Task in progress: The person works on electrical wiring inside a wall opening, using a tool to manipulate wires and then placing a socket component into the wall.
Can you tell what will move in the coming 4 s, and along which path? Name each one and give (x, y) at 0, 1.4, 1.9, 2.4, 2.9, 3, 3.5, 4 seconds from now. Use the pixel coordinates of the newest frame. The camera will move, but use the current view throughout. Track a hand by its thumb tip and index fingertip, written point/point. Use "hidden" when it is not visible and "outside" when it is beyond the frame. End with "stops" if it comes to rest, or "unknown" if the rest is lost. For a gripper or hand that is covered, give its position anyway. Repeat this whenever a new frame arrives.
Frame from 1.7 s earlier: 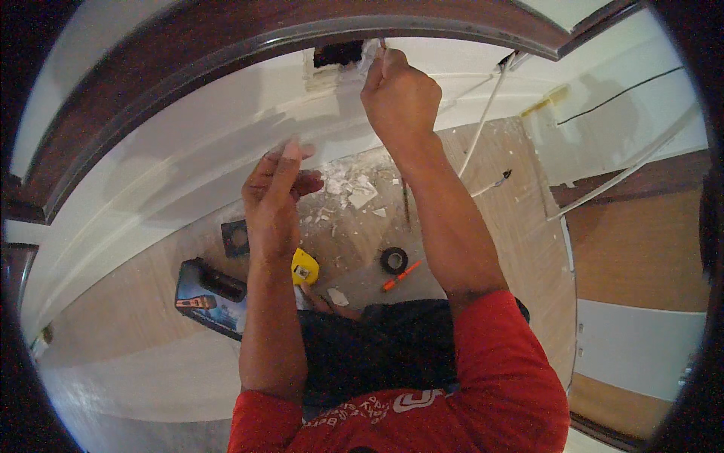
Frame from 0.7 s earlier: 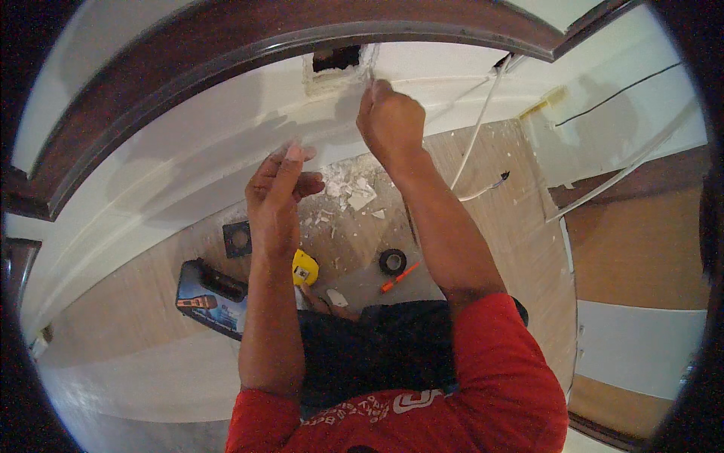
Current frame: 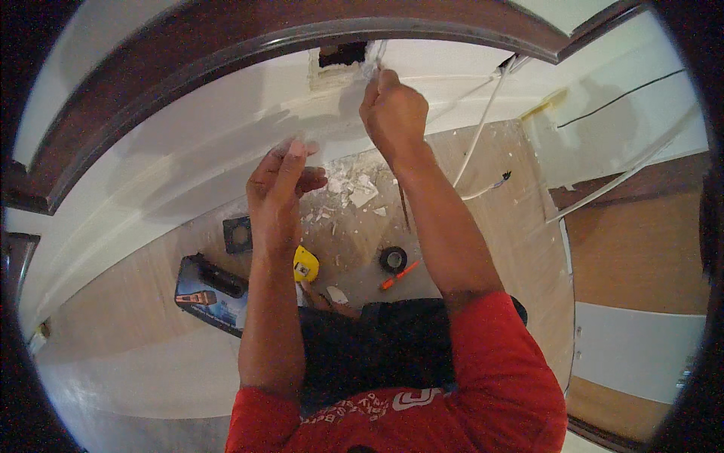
orange hacksaw blade: (400, 189) (407, 187) (428, 189) (398, 163) (410, 189) (386, 175) (302, 149) (280, 139)
left hand: (292, 145)/(303, 142) (290, 140)/(301, 138) (296, 142)/(306, 142) (305, 144)/(312, 140) (296, 146)/(307, 142) (297, 146)/(307, 142) (219, 149)/(237, 131) (218, 153)/(235, 138)
right hand: (371, 86)/(380, 88) (373, 96)/(383, 94) (374, 90)/(381, 93) (370, 89)/(366, 96) (372, 95)/(377, 98) (367, 97)/(366, 108) (350, 79)/(335, 86) (336, 69)/(331, 74)

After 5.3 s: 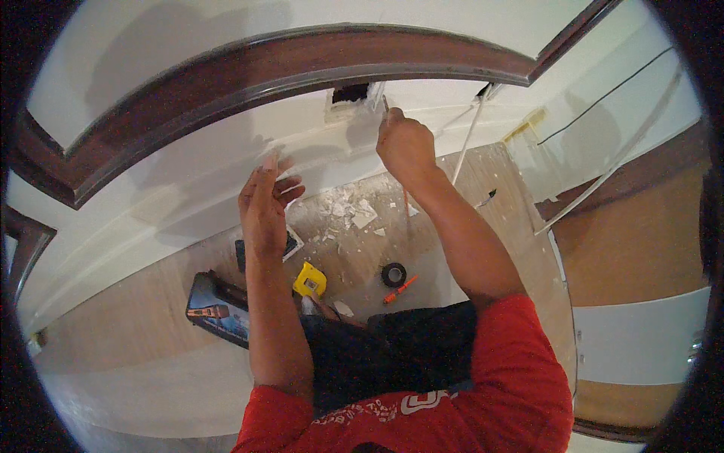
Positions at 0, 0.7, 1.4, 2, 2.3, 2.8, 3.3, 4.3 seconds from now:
orange hacksaw blade: (405, 197) (391, 190) (400, 201) hidden hidden hidden (440, 211) (400, 197)
left hand: (265, 166)/(275, 155) (278, 163)/(287, 158) (284, 163)/(294, 157) (287, 163)/(298, 155) (287, 164)/(299, 155) (280, 162)/(293, 152) (283, 163)/(297, 152) (295, 166)/(305, 157)
right hand: (384, 127)/(393, 126) (371, 125)/(378, 126) (377, 135)/(385, 133) (373, 121)/(381, 121) (374, 112)/(385, 119) (375, 118)/(381, 124) (397, 134)/(400, 123) (372, 124)/(374, 120)

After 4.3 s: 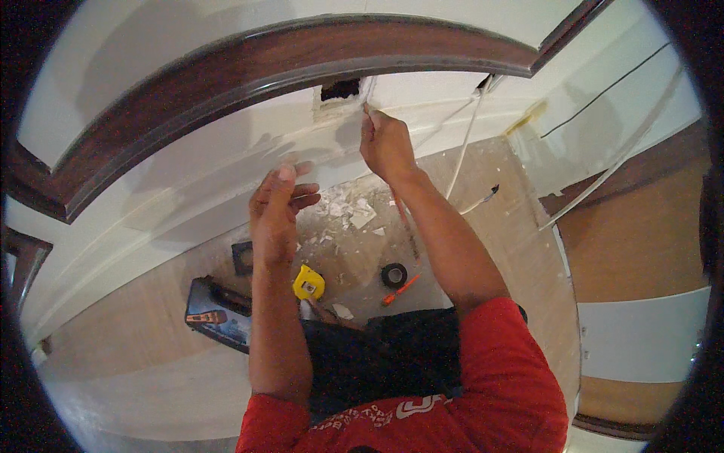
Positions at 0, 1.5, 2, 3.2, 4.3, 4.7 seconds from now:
orange hacksaw blade: (396, 197) hidden (408, 228) hidden (433, 128) (406, 150)
left hand: (282, 171)/(294, 160) (310, 176)/(318, 169) (329, 182)/(329, 169) (318, 177)/(319, 166) (308, 173)/(312, 164) (310, 174)/(311, 164)
right hand: (363, 122)/(366, 117) (363, 133)/(370, 130) (367, 129)/(374, 127) (375, 122)/(373, 120) (363, 121)/(366, 108) (368, 146)/(371, 149)

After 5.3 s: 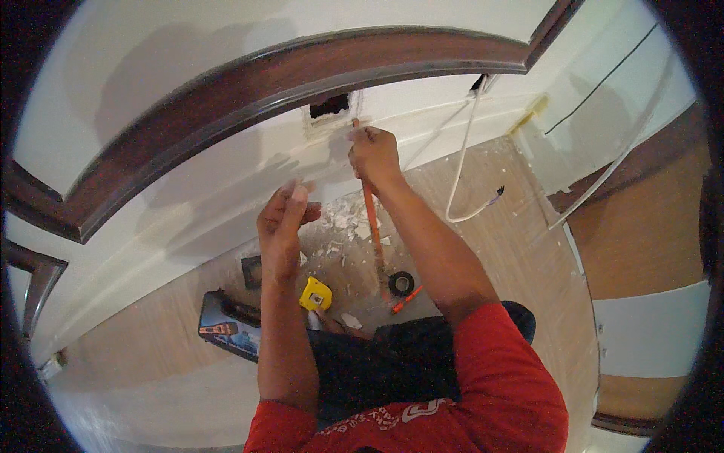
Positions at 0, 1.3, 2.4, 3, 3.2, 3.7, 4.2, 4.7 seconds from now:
orange hacksaw blade: (368, 196) (366, 213) (379, 209) (366, 205) (388, 192) (395, 182) (395, 183) (388, 179)
left hand: (297, 191)/(302, 181) (242, 193)/(263, 181) (245, 196)/(270, 186) (262, 206)/(286, 195) (258, 203)/(284, 191) (260, 202)/(286, 187) (259, 201)/(288, 186) (255, 205)/(286, 187)
right hand: (351, 133)/(346, 144) (336, 147)/(332, 154) (371, 138)/(366, 142) (348, 140)/(338, 159) (360, 117)/(347, 136) (361, 107)/(343, 115) (353, 108)/(336, 116) (349, 109)/(339, 120)

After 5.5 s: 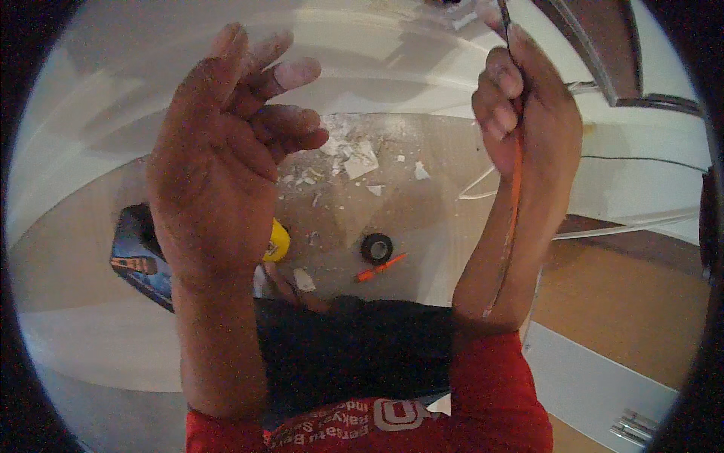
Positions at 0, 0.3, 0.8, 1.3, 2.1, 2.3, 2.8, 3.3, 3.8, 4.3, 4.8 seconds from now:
orange hacksaw blade: (517, 164) (488, 167) (488, 196) (519, 172) (534, 171) (527, 163) (537, 171) (542, 172) (551, 172) (537, 158) (545, 157)
left hand: (183, 77)/(245, 29) (170, 83)/(226, 24) unknown
right hand: (524, 34)/(487, 20) (475, 45)/(465, 43) (492, 42)/(490, 29) (502, 5)/(513, 16) (529, 28)/(533, 41) (509, 7)/(512, 14) (511, 12)/(517, 14) (533, 29)/(533, 33) (535, 29)/(533, 26) (523, 15)/(523, 24) (537, 17)/(537, 33)

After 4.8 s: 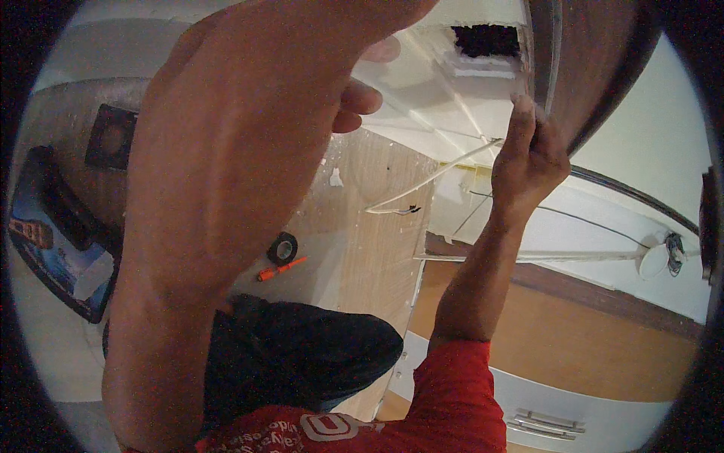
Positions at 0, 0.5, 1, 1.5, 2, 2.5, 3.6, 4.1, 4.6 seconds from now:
orange hacksaw blade: (483, 202) (489, 210) (478, 203) (472, 201) (477, 225) (482, 192) (474, 197) (472, 206) (473, 210)
right hand: (524, 103)/(513, 109) (525, 117)/(517, 119) (523, 117)/(514, 119) (519, 107)/(509, 110) (513, 133)/(504, 128) (520, 99)/(498, 96) (524, 102)/(502, 108) (519, 91)/(497, 105) (522, 119)/(505, 122)

